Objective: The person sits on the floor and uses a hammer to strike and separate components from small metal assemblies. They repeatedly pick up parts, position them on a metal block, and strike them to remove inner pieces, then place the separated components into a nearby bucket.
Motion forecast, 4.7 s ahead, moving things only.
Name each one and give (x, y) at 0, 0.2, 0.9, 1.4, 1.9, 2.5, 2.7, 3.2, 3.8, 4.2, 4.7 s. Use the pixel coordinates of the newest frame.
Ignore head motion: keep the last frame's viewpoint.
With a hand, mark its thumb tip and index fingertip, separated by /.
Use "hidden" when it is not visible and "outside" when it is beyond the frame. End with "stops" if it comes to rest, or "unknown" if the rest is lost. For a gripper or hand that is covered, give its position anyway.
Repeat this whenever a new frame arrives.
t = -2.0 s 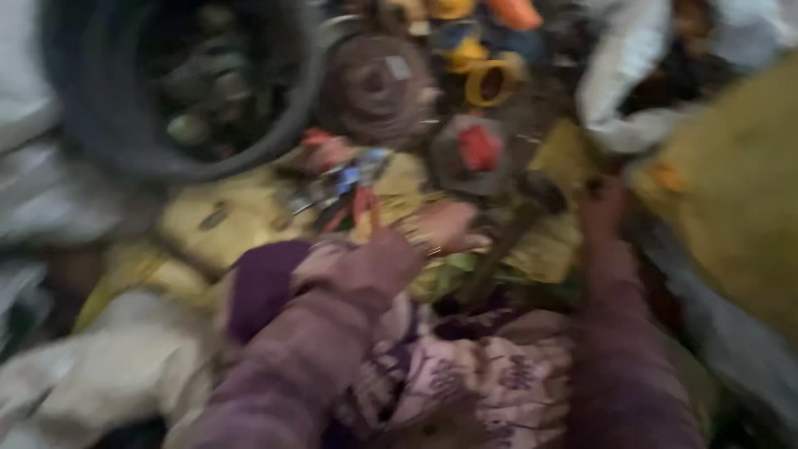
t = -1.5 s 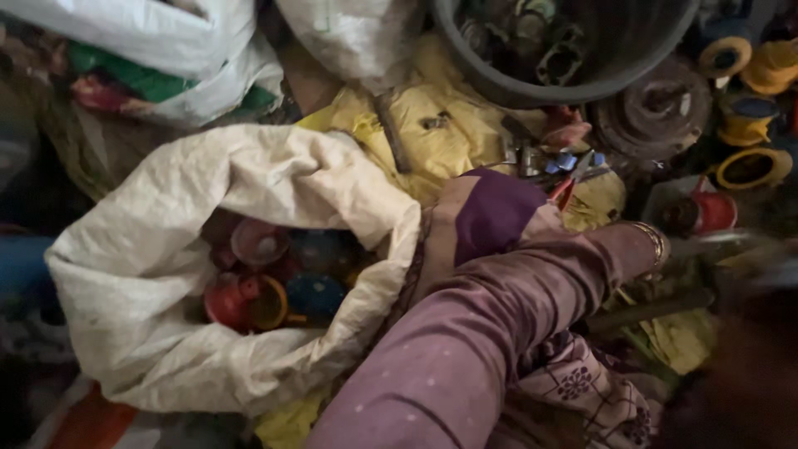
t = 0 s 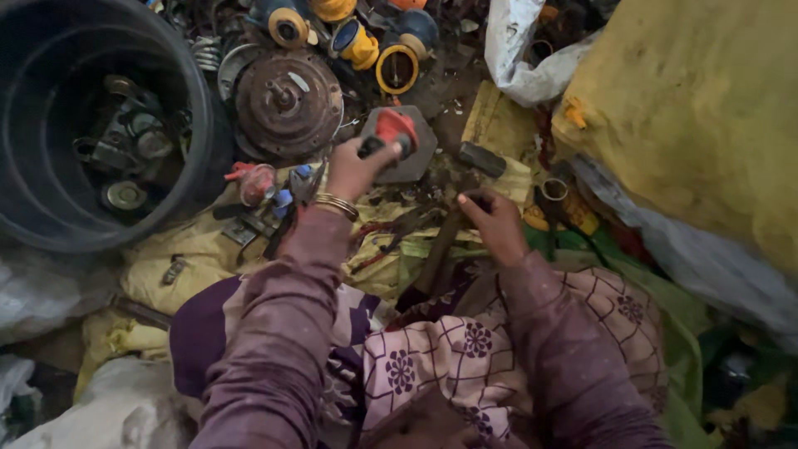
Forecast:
red and black valve assembly: (390, 135) (392, 142) (402, 158) (407, 154) (410, 156) (409, 158) (413, 157) (411, 160) (412, 158) (384, 137) (411, 150)
hammer with wooden handle: (459, 206) (459, 206) (469, 192) (482, 188) (492, 171) (478, 179) (605, 180) (553, 171) (488, 183) (500, 221) (494, 224)
left hand: (394, 151)/(384, 146) (359, 136)/(378, 141) (411, 174)/(387, 154) (417, 170)/(383, 150) (418, 180)/(390, 168) (421, 180)/(393, 168) (422, 181)/(396, 171) (423, 183)/(398, 175) (423, 178)/(400, 173) (399, 145)/(387, 133) (412, 167)/(399, 135)
right hand: (463, 200)/(461, 201) (464, 197)/(462, 199) (441, 210)/(477, 193) (495, 160)/(481, 166) (481, 184)/(492, 166) (473, 197)/(482, 204) (548, 208)/(533, 194) (530, 190)/(527, 198) (478, 188)/(481, 212) (475, 207)/(472, 218) (467, 217)/(464, 225)

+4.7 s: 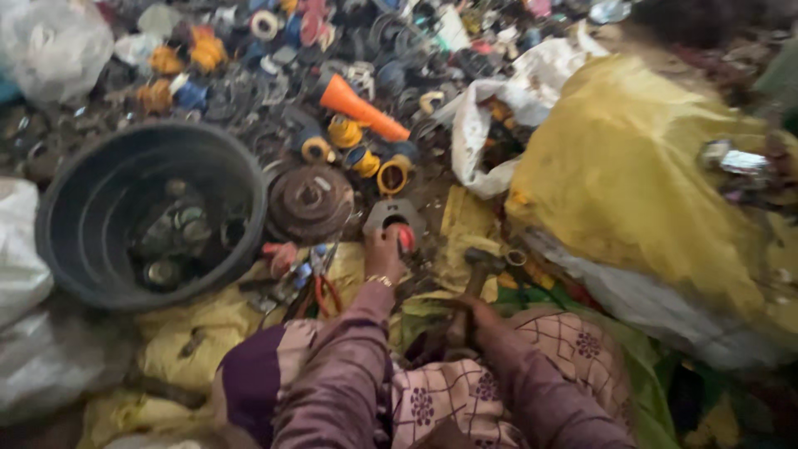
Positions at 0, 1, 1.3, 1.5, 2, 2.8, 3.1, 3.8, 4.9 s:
hammer with wooden handle: (474, 287) (472, 284) (482, 279) (483, 280) (496, 236) (427, 252) (492, 222) (495, 223) (429, 253)
left hand: (402, 253)/(390, 229) (404, 260)/(375, 245) (407, 272)/(378, 257) (405, 271)/(383, 263) (408, 275)/(385, 266) (407, 270)/(389, 262) (408, 272)/(388, 261) (409, 273)/(387, 262) (405, 267)/(386, 254)
right hand: (450, 289)/(449, 296) (469, 277)/(458, 280) (481, 273)/(470, 271) (477, 272)/(480, 284) (464, 269)/(472, 261) (437, 270)/(445, 283) (486, 256)/(484, 266) (490, 252)/(485, 236) (446, 266)/(455, 272)

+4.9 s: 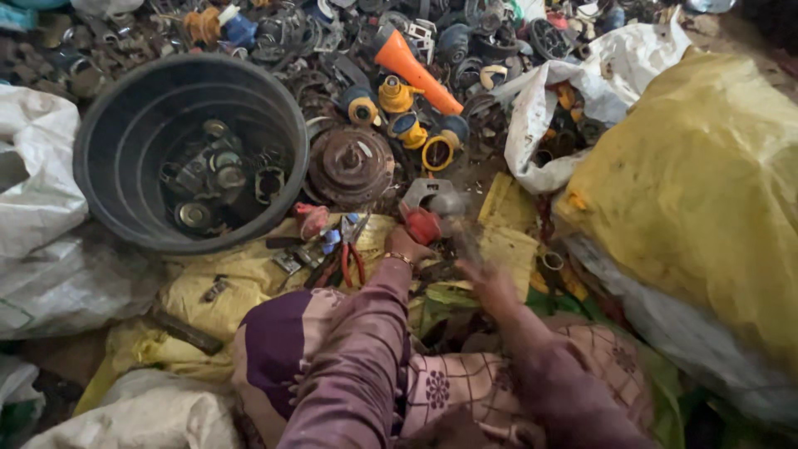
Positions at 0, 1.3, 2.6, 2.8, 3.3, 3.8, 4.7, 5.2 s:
red and black valve assembly: (420, 226) (420, 211) (425, 227) (432, 230) (432, 232) (432, 234) (434, 234) (436, 239)
hammer with wooden handle: (461, 239) (515, 283) stops
left hand: (432, 249)/(414, 232) (421, 225)/(405, 198) (427, 243)/(408, 215) (431, 243)/(416, 213) (429, 227)/(418, 214) (414, 225)/(415, 214) (436, 228)/(420, 226) (442, 234)/(417, 239)
right hand: (477, 256)/(484, 264) (510, 275)/(508, 287) stops

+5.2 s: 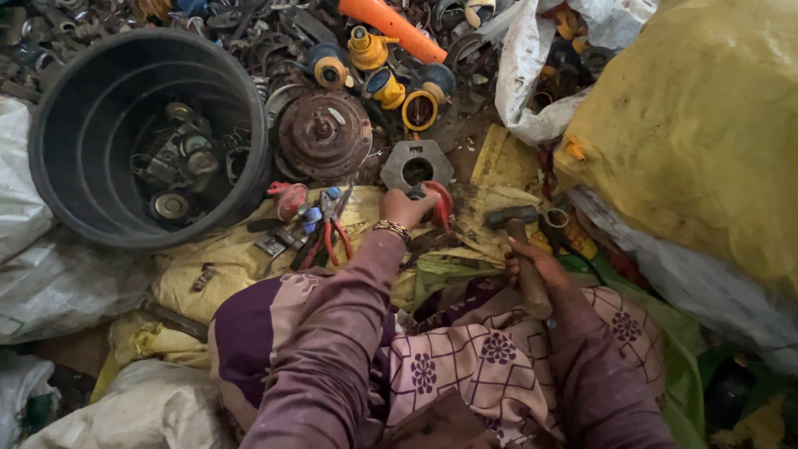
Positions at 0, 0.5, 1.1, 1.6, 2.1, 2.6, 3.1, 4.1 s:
red and black valve assembly: (431, 202) (409, 148) (399, 153) (407, 150) (377, 148) (405, 161) (407, 165) (415, 180)
left hand: (436, 196)/(412, 203) (415, 166)/(392, 146) (415, 177)/(386, 154) (420, 179)/(391, 154) (399, 166)/(363, 142) (414, 182)/(388, 152) (417, 185)/(391, 160) (420, 201)/(399, 169)

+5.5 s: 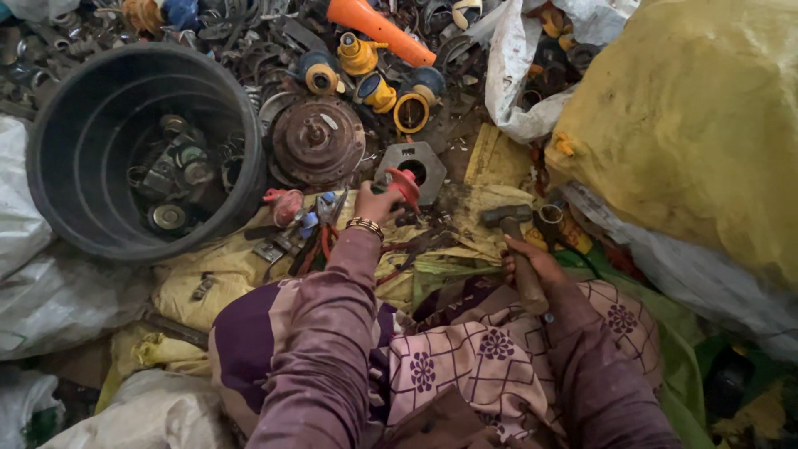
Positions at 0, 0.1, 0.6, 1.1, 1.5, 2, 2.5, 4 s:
red and black valve assembly: (398, 186) (398, 181) (406, 183) (409, 188) (408, 188) (416, 187) (425, 186) (427, 188)
hammer with wooden handle: (516, 247) (517, 245) (517, 246) (521, 244) (518, 241) (527, 252) (502, 211) (616, 197)
left hand: (401, 192)/(379, 178) (400, 186)/(378, 169) (407, 205)/(390, 177) (423, 213)/(386, 180) (423, 212)/(393, 180) (430, 197)/(415, 193) (430, 213)/(417, 196) (436, 211)/(423, 200)
right hand: (510, 237)/(506, 251) (510, 236)/(507, 250) (509, 236)/(507, 251) (513, 232)/(505, 248) (509, 230)/(499, 244) (520, 237)/(517, 247) (496, 228)/(499, 227) (540, 213)/(541, 210)

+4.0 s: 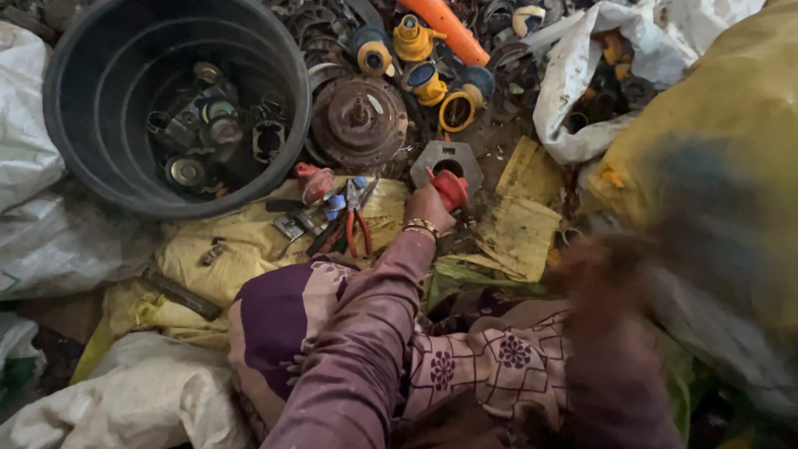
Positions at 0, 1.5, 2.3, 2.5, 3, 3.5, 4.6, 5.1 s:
hammer with wooden handle: (655, 237) (494, 220) (571, 221) (573, 233) (570, 215) (536, 220) (516, 212) (483, 220)
left hand: (452, 214)/(441, 201) (449, 222)/(440, 198) (441, 228)/(423, 210) (444, 223)/(424, 199) (440, 213)/(423, 194) (450, 214)/(434, 202) (449, 214)/(434, 201) (448, 208)/(440, 198)
right hand: (576, 239)/(575, 235) (489, 243)/(507, 249) (556, 233)/(550, 236) (546, 249)/(545, 251) (543, 232)/(542, 231) (515, 245)/(516, 239) (505, 232)/(509, 252) (488, 237)/(496, 243)

